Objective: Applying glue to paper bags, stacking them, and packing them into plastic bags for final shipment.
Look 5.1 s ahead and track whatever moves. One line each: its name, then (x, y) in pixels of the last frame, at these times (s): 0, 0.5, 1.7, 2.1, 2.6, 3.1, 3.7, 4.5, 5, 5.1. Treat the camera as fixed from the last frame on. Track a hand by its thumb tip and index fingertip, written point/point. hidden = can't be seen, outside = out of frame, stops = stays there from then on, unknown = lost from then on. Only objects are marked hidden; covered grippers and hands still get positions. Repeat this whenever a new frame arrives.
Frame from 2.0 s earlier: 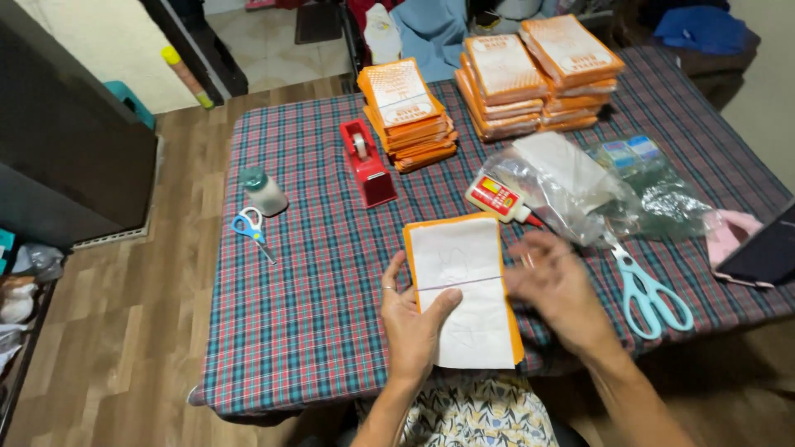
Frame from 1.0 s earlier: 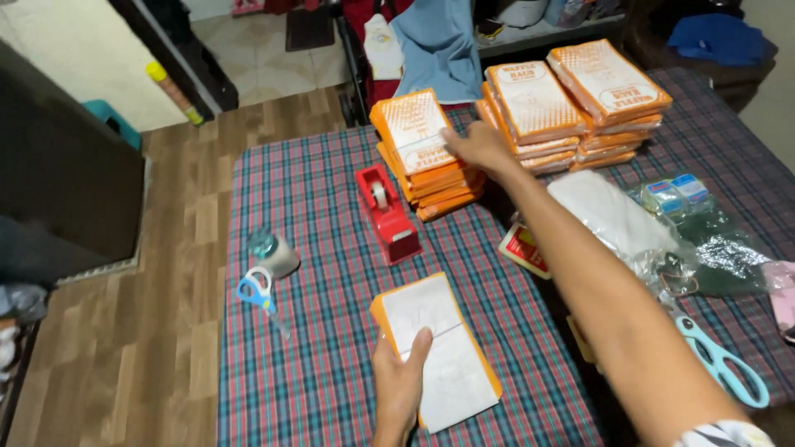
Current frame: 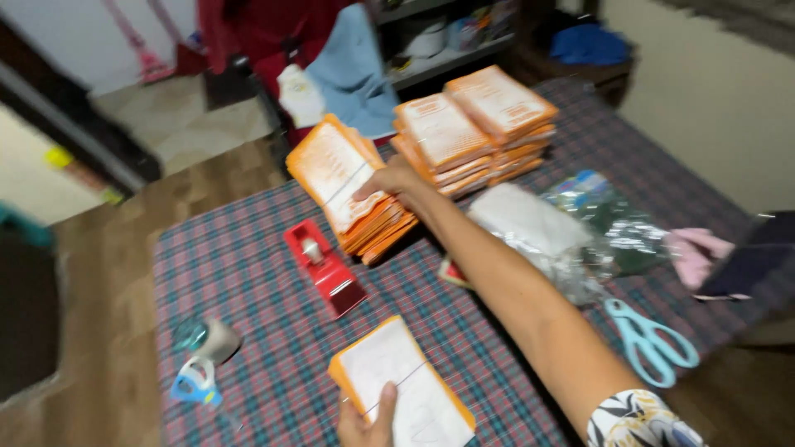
small banded bundle of white and orange paper bags: (402, 389) (402, 423) (425, 418) (425, 418) (425, 418) (425, 418) (425, 418) (425, 418) hidden hidden
thick stack of orange waffle paper bags: (350, 189) (442, 272) (477, 404) (521, 410) (535, 412) (422, 367) outside (349, 401) (401, 395) (401, 393)
left hand: (389, 386)/(365, 369) (390, 392)/(336, 373) (476, 430)/(415, 363) outside/(420, 349) outside/(418, 340) (428, 400)/(406, 350) outside/(399, 420) (310, 377)/(335, 359) (402, 366)/(376, 376) (402, 365)/(371, 372)
right hand: (356, 197)/(370, 181) (466, 315)/(465, 254) (514, 402)/(503, 353) outside/(598, 338) outside/(567, 366) outside/(493, 333) outside/(444, 384) (449, 443)/(422, 380) (469, 444)/(446, 412) outside/(444, 410)

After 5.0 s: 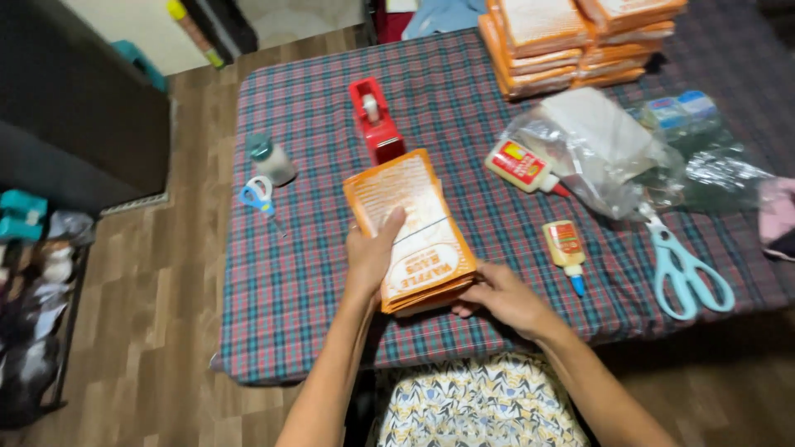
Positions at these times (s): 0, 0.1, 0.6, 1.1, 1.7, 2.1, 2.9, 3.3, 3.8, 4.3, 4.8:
thick stack of orange waffle paper bags: (410, 231) (409, 230) (408, 232) (422, 234) (416, 247) stops
clear plastic bag with white contents: (594, 149) (594, 149) (594, 149) (594, 149) (594, 149) (594, 149) (594, 149) (594, 127) (575, 84) (525, 83) (532, 152)
green plastic bag with blue label: (702, 151) (702, 151) (702, 151) (702, 151) (702, 151) (702, 151) (702, 151) (702, 151) (676, 142) (658, 136) (662, 58)
left hand: (417, 204)/(394, 217) (418, 206)/(391, 214) (410, 207)/(364, 211) (419, 215)/(358, 202) (377, 206)/(348, 182) (368, 190)/(326, 158) (499, 216)/(497, 172) (635, 189)/(641, 174) (579, 58)/(592, 11) (493, 44)/(549, 4) (541, 214)/(550, 156)
right hand: (459, 295)/(448, 270) (459, 297)/(446, 267) (455, 285)/(442, 278) (458, 263)/(442, 260) (441, 283)/(431, 256) (442, 265)/(437, 260) (673, 203)/(676, 191) (642, 183)/(632, 180) (683, 150)/(714, 93) (723, 112)/(721, 110) (751, 33)/(743, 44)

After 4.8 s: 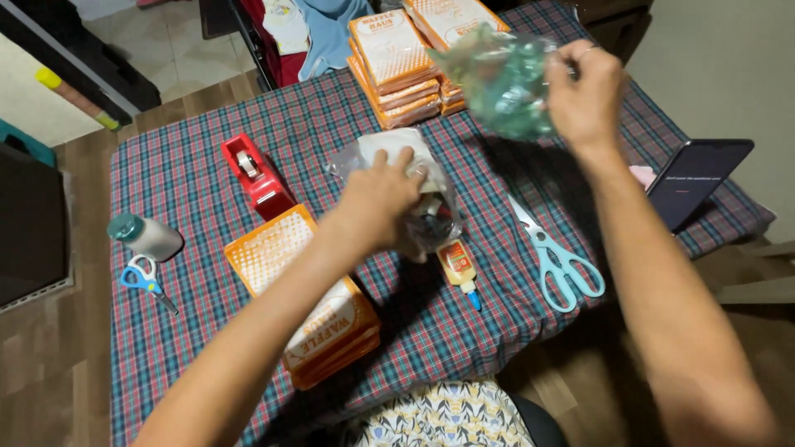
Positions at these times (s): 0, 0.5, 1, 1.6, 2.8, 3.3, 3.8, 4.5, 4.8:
clear plastic bag with white contents: (404, 184) (382, 161) (380, 178) (362, 213) stops
green plastic bag with blue label: (499, 82) (418, 131) (411, 154) (407, 175) stops
glue bottle with red cap: (409, 194) (409, 194) (404, 208) (463, 307) (459, 377) outside (472, 417) (474, 438) (472, 442)
glue bottle with blue cap: (458, 266) (458, 266) (458, 266) (458, 266) (463, 292) (473, 393) (470, 378) (467, 381) (469, 385)
left hand: (416, 243)/(416, 186) (350, 136)/(357, 126) (365, 155)/(364, 145) (466, 338)/(445, 308) (446, 387)/(441, 381) outside (450, 420)/(440, 418) outside/(474, 433) outside/(447, 431)
right hand: (551, 58)/(549, 66) (491, 143)/(489, 149) (431, 220)/(442, 200) (511, 318)/(499, 284) (485, 311)/(495, 307) (499, 406)/(490, 393) (478, 372)/(499, 395) (497, 378)/(514, 386) (545, 369)/(546, 373)

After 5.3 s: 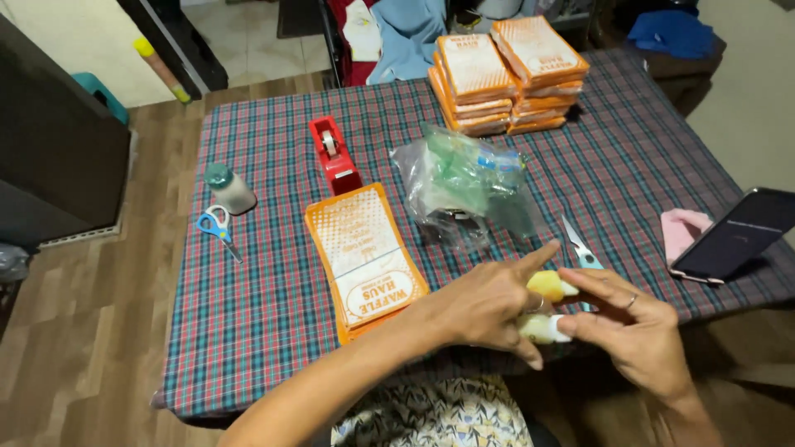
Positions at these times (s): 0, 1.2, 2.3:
green plastic bag with blue label: (478, 176) (483, 172) (466, 160)
glue bottle with red cap: (543, 328) (535, 297) (525, 185)
glue bottle with blue cap: (548, 287) (507, 244) (540, 165)
left hand: (536, 370)/(551, 314) (476, 188)/(479, 183) (499, 181)/(513, 140)
right hand: (562, 325)/(564, 276) (542, 234)/(531, 226) (546, 175)/(559, 168)

